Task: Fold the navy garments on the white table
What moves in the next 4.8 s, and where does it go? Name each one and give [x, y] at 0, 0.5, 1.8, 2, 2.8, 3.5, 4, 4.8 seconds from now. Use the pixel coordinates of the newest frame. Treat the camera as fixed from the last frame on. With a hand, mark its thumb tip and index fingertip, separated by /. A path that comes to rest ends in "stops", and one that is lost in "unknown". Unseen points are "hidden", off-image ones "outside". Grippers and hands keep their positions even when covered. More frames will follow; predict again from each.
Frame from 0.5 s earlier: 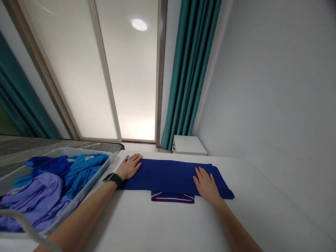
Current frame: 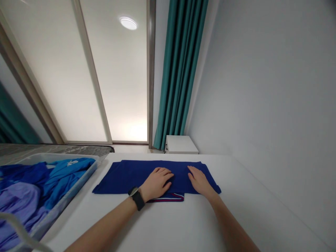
navy polo shirt: [159, 177] [157, 178] [153, 177] [152, 177] [157, 179] [156, 178] [164, 177] [166, 155]
left hand: [171, 182]/[175, 176] [211, 194]/[209, 190] [194, 156]/[196, 158] [190, 151]/[191, 153] [211, 201]/[213, 192] [201, 197]/[204, 188] [139, 166]/[141, 162] [128, 148]/[130, 147]
right hand: [190, 173]/[187, 167] [217, 171]/[211, 168] [208, 171]/[204, 168] [205, 174]/[202, 172] [207, 167]/[204, 164] [201, 162]/[198, 159] [196, 166]/[192, 162] [202, 148]/[200, 148]

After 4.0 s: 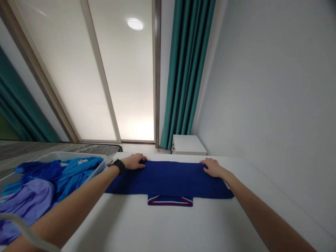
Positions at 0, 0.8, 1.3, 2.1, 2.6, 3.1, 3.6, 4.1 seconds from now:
navy polo shirt: [171, 178] [172, 156] [169, 171] [169, 171] [170, 180] [175, 193] [181, 195] [182, 195]
left hand: [145, 166]/[147, 162] [134, 148]/[136, 147] [126, 184]/[132, 179] [164, 166]/[165, 160] [165, 176]/[165, 166] [169, 191]/[169, 176] [127, 186]/[134, 177] [122, 188]/[126, 188]
right hand: [204, 168]/[200, 163] [211, 149]/[209, 149] [217, 184]/[211, 181] [168, 166]/[167, 159] [170, 175]/[170, 165] [175, 189]/[174, 176] [183, 189]/[181, 176] [153, 181]/[148, 176]

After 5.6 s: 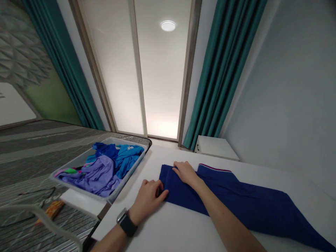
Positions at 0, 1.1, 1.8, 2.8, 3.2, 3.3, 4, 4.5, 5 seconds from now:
navy polo shirt: [215, 197] [217, 197] [215, 196] [216, 194] [213, 194] [210, 194] [201, 192] stops
left hand: [167, 189]/[163, 193] [168, 168]/[168, 167] [171, 167]/[170, 169] [183, 179]/[184, 168] [185, 190]/[188, 177] [181, 190]/[184, 177] [177, 167]/[177, 165] [173, 166]/[173, 167] [173, 166]/[173, 167]
right hand: [173, 168]/[174, 168] [181, 168]/[180, 169] [181, 166]/[181, 167] [221, 174]/[219, 167] [210, 185]/[206, 175] [212, 185]/[207, 175] [222, 178]/[224, 181] [222, 176]/[225, 180] [220, 175]/[222, 175]

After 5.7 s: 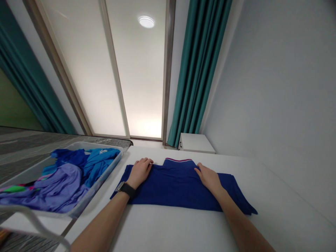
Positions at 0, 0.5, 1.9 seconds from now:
left hand: [151, 165]/[153, 164] [162, 180]/[163, 166] [142, 170]/[142, 163]
right hand: [196, 169]/[197, 169] [195, 169]/[197, 169] [170, 192]/[168, 178]

